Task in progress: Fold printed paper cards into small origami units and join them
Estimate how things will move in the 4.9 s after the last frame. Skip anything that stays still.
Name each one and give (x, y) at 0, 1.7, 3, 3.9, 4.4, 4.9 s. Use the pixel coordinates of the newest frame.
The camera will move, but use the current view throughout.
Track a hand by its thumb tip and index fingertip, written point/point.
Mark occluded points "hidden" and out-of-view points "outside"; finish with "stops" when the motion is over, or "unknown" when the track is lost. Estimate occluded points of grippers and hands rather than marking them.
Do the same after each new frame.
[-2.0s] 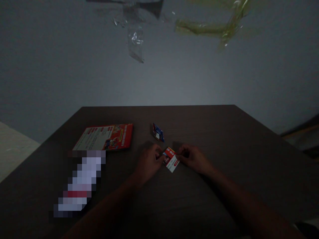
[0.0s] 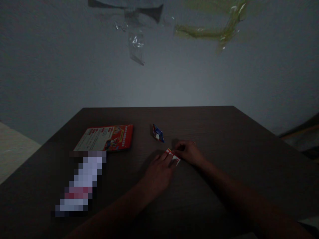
left hand: (173, 170)/(180, 161) (170, 160)/(171, 159) (167, 158)/(168, 157) (169, 158)/(171, 150) (172, 161)/(172, 150) (175, 165)/(173, 150)

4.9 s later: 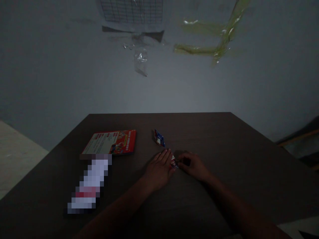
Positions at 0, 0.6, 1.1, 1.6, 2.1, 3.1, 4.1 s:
left hand: (175, 168)/(173, 154) (175, 172)/(174, 154) (174, 172)/(174, 155) (172, 167)/(174, 160) (171, 158)/(170, 163) (164, 153)/(167, 160) (170, 171)/(168, 161)
right hand: (179, 164)/(177, 161) (179, 169)/(176, 160) (178, 169)/(176, 160) (175, 165)/(171, 162) (174, 160)/(173, 162) (173, 155)/(171, 159) (174, 157)/(171, 154)

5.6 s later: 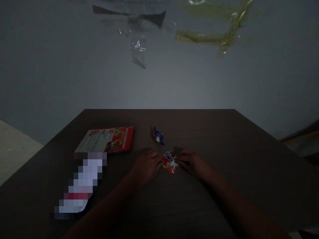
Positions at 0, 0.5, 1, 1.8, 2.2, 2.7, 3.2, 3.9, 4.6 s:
left hand: (163, 163)/(162, 163) (161, 163)/(160, 163) (162, 162)/(160, 163) (166, 158)/(162, 160) (165, 158)/(161, 160) (165, 158)/(160, 160) (165, 158)/(160, 160) (166, 167)/(167, 166) (169, 166)/(171, 158)
right hand: (177, 163)/(173, 163) (179, 162)/(175, 163) (177, 161)/(176, 164) (175, 157)/(177, 159) (175, 157)/(177, 159) (176, 157)/(178, 160) (176, 157)/(178, 161) (182, 166)/(176, 164) (176, 168)/(175, 160)

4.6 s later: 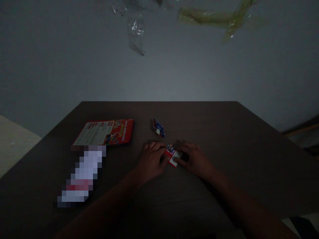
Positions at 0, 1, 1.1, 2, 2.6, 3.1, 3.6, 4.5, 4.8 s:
left hand: (169, 157)/(171, 150) (164, 158)/(167, 152) (169, 164)/(172, 155) (163, 155)/(163, 156) (165, 153)/(162, 154) (164, 153)/(161, 155) (164, 152)/(160, 155) (164, 155)/(173, 148) (164, 154)/(173, 147)
right hand: (176, 160)/(175, 152) (178, 164)/(176, 152) (179, 165)/(176, 153) (179, 154)/(178, 155) (176, 150)/(178, 153) stops

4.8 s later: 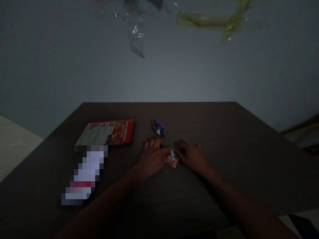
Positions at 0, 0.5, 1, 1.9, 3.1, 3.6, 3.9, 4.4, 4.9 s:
right hand: (176, 150)/(180, 154) (173, 150)/(179, 151) (174, 153)/(179, 151) (178, 152)/(182, 155) (172, 154)/(173, 155) (167, 154)/(173, 154) (164, 154)/(172, 153) (162, 155)/(172, 153) (175, 154)/(173, 153)

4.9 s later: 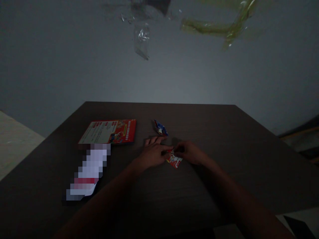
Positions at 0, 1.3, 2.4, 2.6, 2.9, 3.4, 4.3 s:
left hand: (171, 154)/(174, 147) (165, 157)/(169, 150) (163, 156)/(170, 151) (164, 157)/(170, 151) (164, 157)/(170, 151) (163, 157)/(170, 151) (168, 158)/(174, 151)
right hand: (176, 154)/(174, 153) (186, 153)/(185, 152) (186, 154)/(186, 153) (186, 153)/(186, 152) (186, 151)/(183, 150) (185, 151)/(181, 153) (184, 150)/(180, 151)

